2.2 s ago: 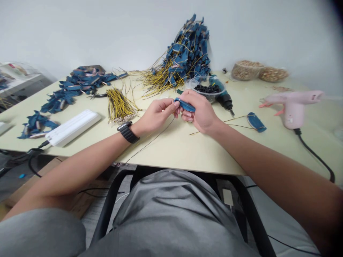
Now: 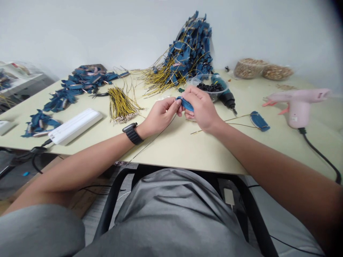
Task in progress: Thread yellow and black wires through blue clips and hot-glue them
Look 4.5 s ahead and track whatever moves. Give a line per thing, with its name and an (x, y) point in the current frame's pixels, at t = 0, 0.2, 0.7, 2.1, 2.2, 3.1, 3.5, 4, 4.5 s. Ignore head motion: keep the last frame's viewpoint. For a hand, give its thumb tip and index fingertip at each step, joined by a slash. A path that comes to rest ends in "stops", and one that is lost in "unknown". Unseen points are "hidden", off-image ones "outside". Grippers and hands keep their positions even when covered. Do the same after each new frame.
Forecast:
blue clip with yellow and black leads: (186, 105) (187, 105) (187, 106) (181, 104) (181, 104) (182, 108) (178, 106) (181, 106) (181, 103)
left hand: (187, 97)/(179, 115) (187, 100)/(178, 115) (191, 100)/(178, 115) (177, 101)/(174, 111) (178, 101)/(173, 111) (191, 122)/(178, 102) (189, 120)/(175, 101) (187, 121)/(179, 97) (188, 116)/(180, 94)
right hand: (173, 90)/(187, 100) (173, 92)/(187, 100) (172, 93)/(185, 102) (174, 109)/(176, 104) (175, 109)/(176, 104) (177, 101)/(174, 101) (176, 103)/(182, 104) (182, 104)/(184, 108) (179, 97)/(185, 104)

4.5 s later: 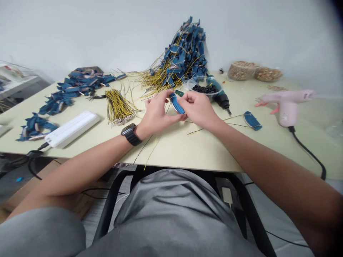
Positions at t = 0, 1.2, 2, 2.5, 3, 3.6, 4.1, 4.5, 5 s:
blue clip with yellow and black leads: (177, 104) (175, 103) (176, 106) (178, 108) (179, 111) stops
pink hot glue gun: (288, 103) (288, 103) (249, 94) (221, 87) (217, 92) stops
left hand: (185, 117)/(176, 96) (175, 115)/(174, 93) (178, 119)/(176, 96) (178, 121)/(180, 99) (176, 123)/(181, 101) stops
right hand: (175, 99)/(181, 106) (292, 124)/(312, 121) unknown

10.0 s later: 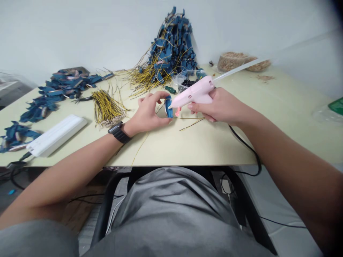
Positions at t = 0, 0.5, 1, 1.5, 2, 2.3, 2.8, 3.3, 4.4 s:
blue clip with yellow and black leads: (169, 107) (168, 106) (167, 106) (166, 105) (166, 106) (166, 109) (167, 112) (166, 112) (164, 114)
pink hot glue gun: (197, 94) (200, 92) (197, 95) (281, 60) (275, 86) (275, 88) stops
left hand: (168, 119)/(170, 97) (168, 120)/(169, 96) (168, 120)/(168, 96) (167, 119)/(166, 96) (169, 119)/(166, 99) (171, 120)/(165, 102) (171, 123)/(164, 107) (167, 109)/(158, 96) (131, 119)/(131, 119)
right hand: (185, 110)/(199, 110) (184, 107)/(201, 110) (182, 110)/(198, 110) (257, 77)/(259, 82) (261, 102)/(267, 103) (262, 102)/(264, 107) (282, 105)/(292, 100) (232, 110)/(252, 120) (190, 100)/(199, 105)

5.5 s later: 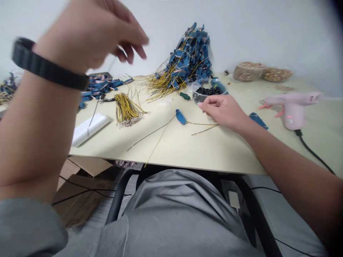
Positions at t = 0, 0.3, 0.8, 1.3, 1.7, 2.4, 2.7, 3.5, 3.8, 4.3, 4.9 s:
yellow and black wire pair: (100, 96) (156, 125) (178, 142) (183, 150) (180, 152) (164, 134) (152, 123) (151, 122) (153, 124) (150, 125) (151, 127)
left hand: (147, 37)/(144, 39) (182, 115)/(176, 117) (197, 114)/(182, 117) (157, 140)/(161, 122) (147, 128)/(154, 115) (192, 116)/(181, 127) (184, 122)/(172, 125) (175, 124)/(168, 127) (175, 123)/(169, 125) (176, 122)/(171, 125) (181, 126)/(177, 111)
right hand: (194, 107)/(205, 113) (177, 114)/(189, 122) (188, 121)/(195, 123) (192, 123)/(199, 126) (193, 124)/(200, 127) (181, 118)/(191, 119) (181, 117)/(189, 122) (177, 120)/(184, 119) (178, 120)/(183, 121) (181, 120)/(181, 122) (183, 120)/(182, 122)

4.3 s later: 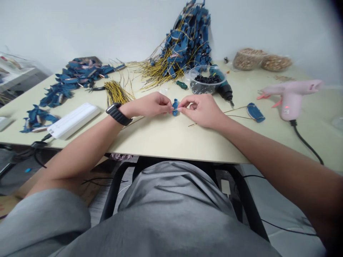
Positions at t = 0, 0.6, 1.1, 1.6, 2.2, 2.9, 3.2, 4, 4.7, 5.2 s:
left hand: (172, 112)/(167, 116) (178, 117)/(173, 101) (177, 119)/(178, 101) (178, 118)/(174, 111) (176, 111)/(174, 111) (176, 113)/(176, 111) (176, 114)/(176, 112) (173, 112)/(175, 111) (174, 113)/(174, 110) (177, 112)/(173, 112)

